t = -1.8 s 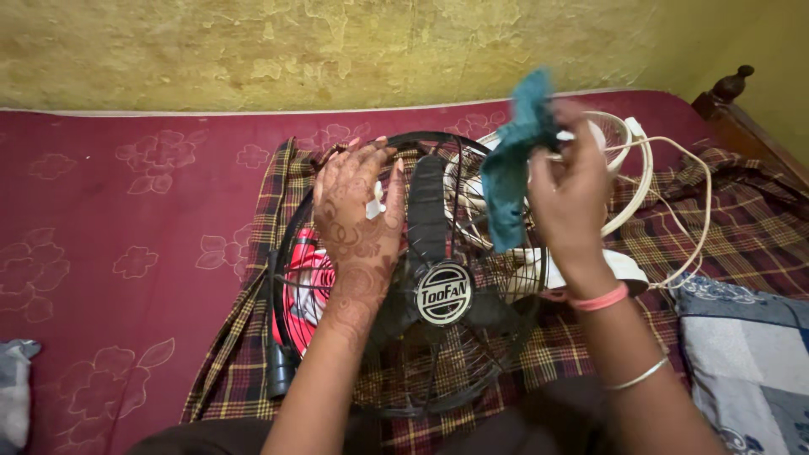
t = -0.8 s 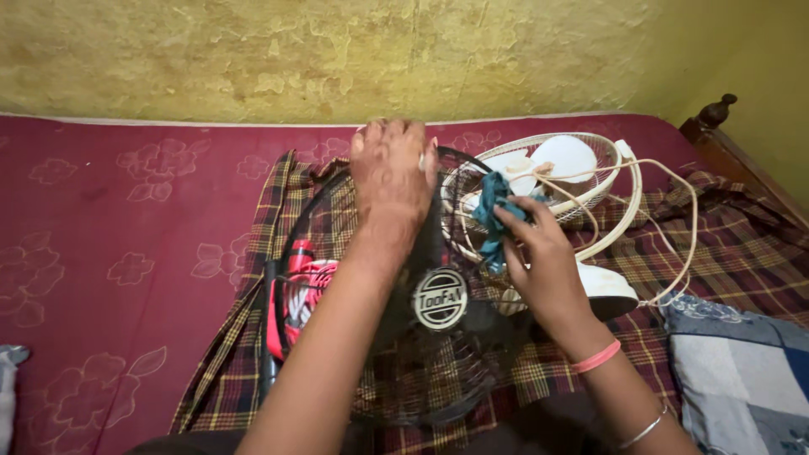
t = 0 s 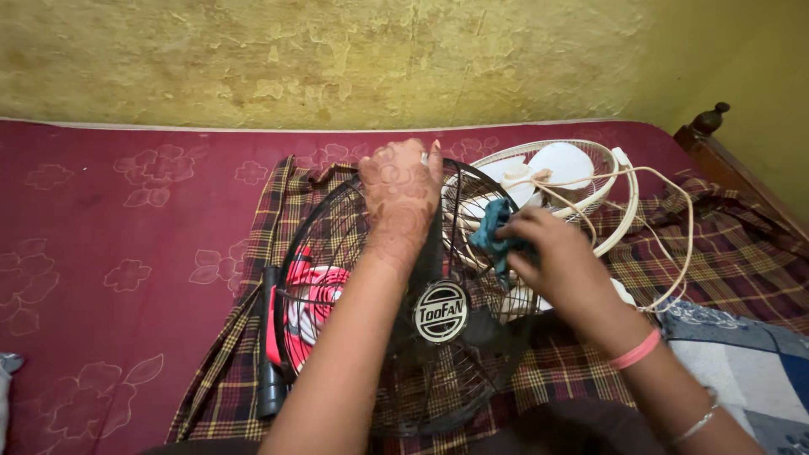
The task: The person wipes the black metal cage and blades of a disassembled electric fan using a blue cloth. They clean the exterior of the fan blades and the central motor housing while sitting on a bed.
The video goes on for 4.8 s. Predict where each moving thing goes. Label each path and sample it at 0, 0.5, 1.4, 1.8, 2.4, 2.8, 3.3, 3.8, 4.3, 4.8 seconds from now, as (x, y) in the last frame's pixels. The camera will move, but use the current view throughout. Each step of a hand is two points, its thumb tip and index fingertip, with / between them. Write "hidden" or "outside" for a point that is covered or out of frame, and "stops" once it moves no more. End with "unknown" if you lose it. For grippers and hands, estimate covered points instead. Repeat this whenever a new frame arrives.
teal blue cloth: (493, 233) (489, 223) (511, 159) (522, 202) (514, 192) (466, 172) (510, 177) (521, 238) (496, 234) (472, 242)
right hand: (508, 259)/(500, 235) (506, 251)/(485, 224) (530, 180)/(515, 152) (545, 223)/(525, 200) (538, 216)/(516, 194) (490, 208)/(474, 175) (530, 196)/(517, 171) (538, 266)/(520, 252) (515, 272)/(492, 242) (498, 273)/(463, 254)

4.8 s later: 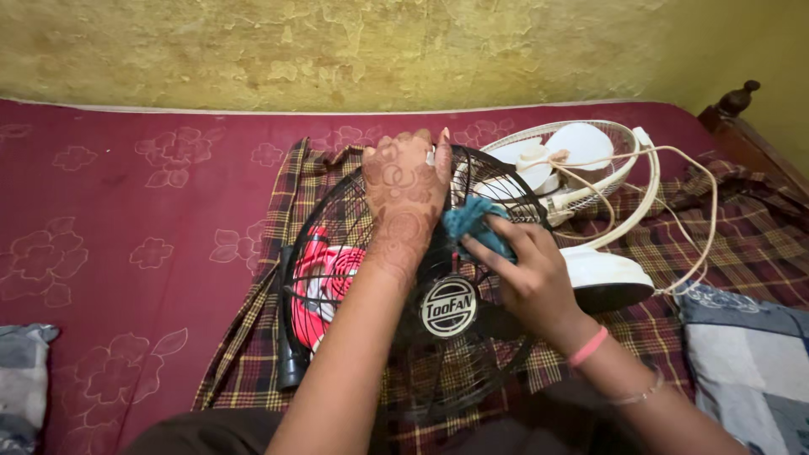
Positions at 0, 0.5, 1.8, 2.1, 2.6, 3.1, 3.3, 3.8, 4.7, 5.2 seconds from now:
teal blue cloth: (475, 225) (467, 244) (536, 226) (507, 255) (554, 213) (522, 278) (492, 311) (543, 280) (575, 263) (559, 296)
right hand: (502, 256)/(466, 237) (492, 278)/(461, 259) (556, 250)/(545, 233) (524, 286)/(507, 274) (570, 222)/(565, 216) (509, 291)/(519, 276) (484, 335)/(483, 305) (544, 294)/(551, 269) (581, 271)/(577, 254) (563, 306)/(567, 294)

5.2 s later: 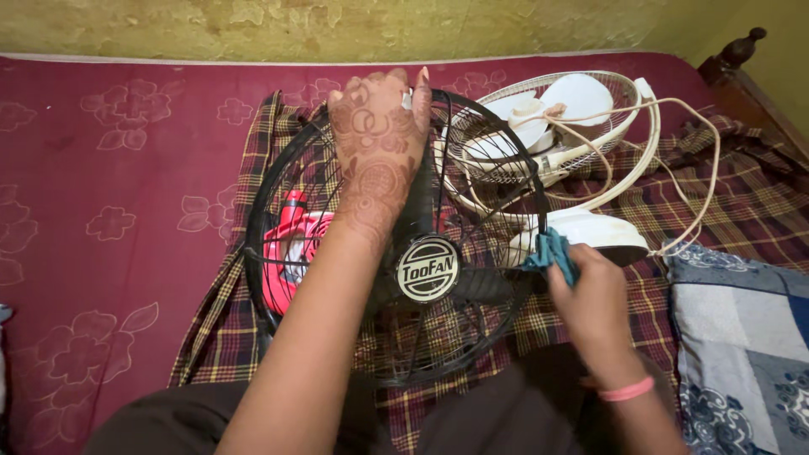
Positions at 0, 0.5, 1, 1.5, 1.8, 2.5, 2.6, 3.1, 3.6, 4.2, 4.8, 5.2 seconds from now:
teal blue cloth: (550, 254) (552, 204) (567, 221) (547, 258) (539, 200) (529, 222) (526, 244) (520, 230) (489, 242) (475, 258) (475, 266) (529, 252)
left hand: (427, 81)/(402, 92) (440, 83)/(412, 95) (438, 83)/(411, 97) (441, 83)/(415, 90) (442, 82)/(413, 90) (437, 83)/(413, 95) (436, 82)/(410, 96) (432, 82)/(409, 94) (437, 76)/(411, 87) (419, 72)/(397, 90) (400, 61)/(379, 72) (392, 61)/(368, 77)
right hand: (554, 264)/(559, 253) (556, 224)/(553, 200) (580, 228)/(580, 219) (547, 261)/(559, 250) (540, 209)/(553, 194) (522, 228)/(539, 220) (522, 253)/(537, 245) (519, 240)/(529, 229) (491, 250)/(503, 239) (482, 275)/(484, 252) (473, 294)/(470, 260) (543, 271)/(539, 245)

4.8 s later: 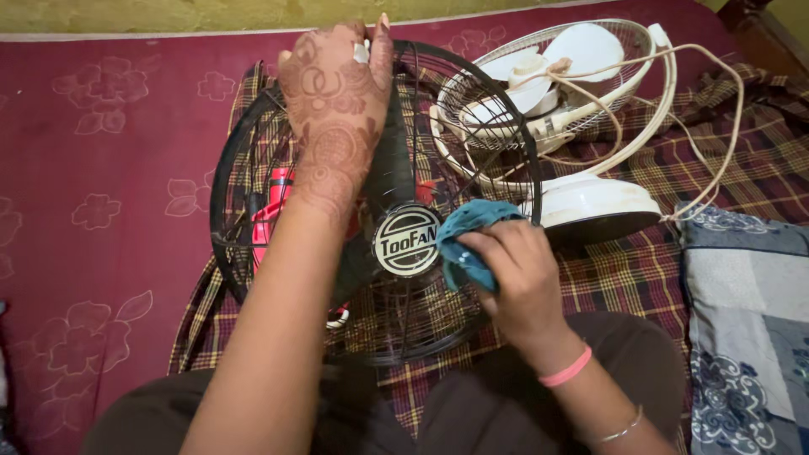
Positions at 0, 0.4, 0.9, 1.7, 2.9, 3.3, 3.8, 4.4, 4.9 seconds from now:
teal blue cloth: (469, 240) (527, 225) (549, 228) (525, 269) (495, 295) (495, 263) (472, 271) (469, 296) (450, 284)
left hand: (384, 26)/(363, 40) (375, 26)/(353, 46) (374, 30)/(351, 51) (383, 35)/(338, 59) (414, 39)/(357, 43) (429, 45)/(369, 61) (424, 48)/(371, 62) (437, 43)/(381, 54) (429, 53)/(377, 70)
right hand: (468, 270)/(463, 235) (542, 245)/(537, 218) (540, 243)/(545, 227) (519, 291)/(527, 257) (501, 306)/(496, 276) (497, 284)/(496, 248) (482, 292)/(477, 254) (480, 320)/(473, 284) (455, 293)/(461, 263)

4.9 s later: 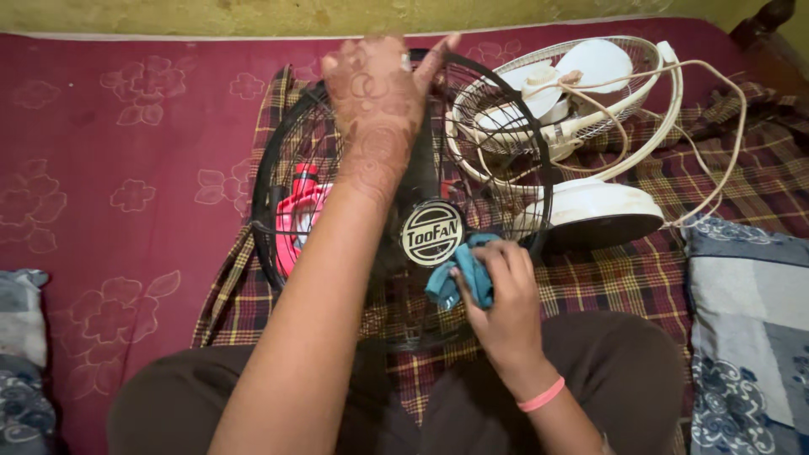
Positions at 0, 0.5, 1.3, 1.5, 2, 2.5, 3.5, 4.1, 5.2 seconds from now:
black caged electric fan: (413, 214) (413, 213) (404, 214) (401, 213) (395, 209) (400, 207) (396, 199) (427, 199) (426, 177)
teal blue cloth: (461, 274) (504, 307) (504, 316) (440, 269) (495, 301) (487, 288) (467, 267) (501, 265) (462, 239)
left hand: (452, 48)/(400, 64) (451, 48)/(397, 57) (433, 46)/(381, 62) (430, 43)/(377, 54) (409, 38)/(361, 52) (413, 37)/(363, 54) (391, 20)/(356, 39) (339, 64)/(335, 78) (381, 74)/(343, 55)
right hand: (465, 284)/(473, 254) (505, 322)/(514, 291) (508, 330)/(508, 294) (455, 289)/(456, 252) (502, 317)/(498, 285) (496, 314)/(490, 275) (472, 281)/(477, 249) (501, 279)/(508, 245) (463, 245)/(473, 227)

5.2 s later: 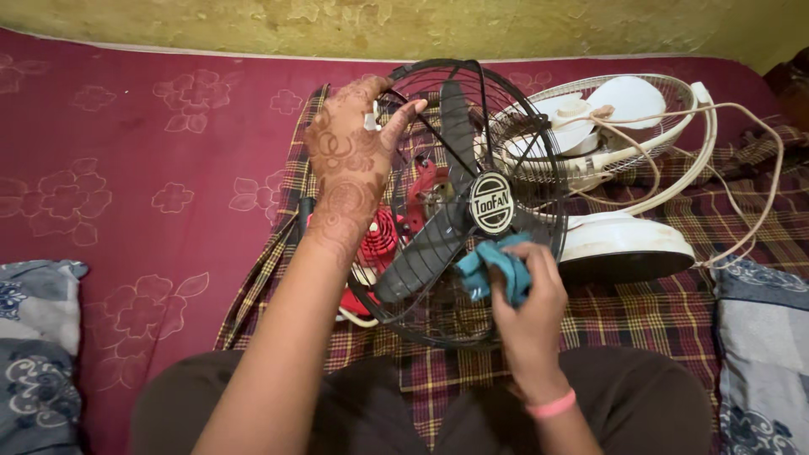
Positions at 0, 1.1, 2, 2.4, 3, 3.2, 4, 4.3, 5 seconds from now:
teal blue cloth: (493, 267) (510, 255) (551, 276) (539, 296) (542, 290) (531, 300) (554, 286) (553, 295) (523, 333)
right hand: (494, 272)/(505, 255) (509, 255)/(516, 233) (559, 301)/(556, 257) (546, 331)/(541, 277) (544, 304)/(545, 265) (535, 322)/(533, 276) (566, 305)/(559, 266) (553, 313)/(559, 279) (513, 348)/(530, 316)

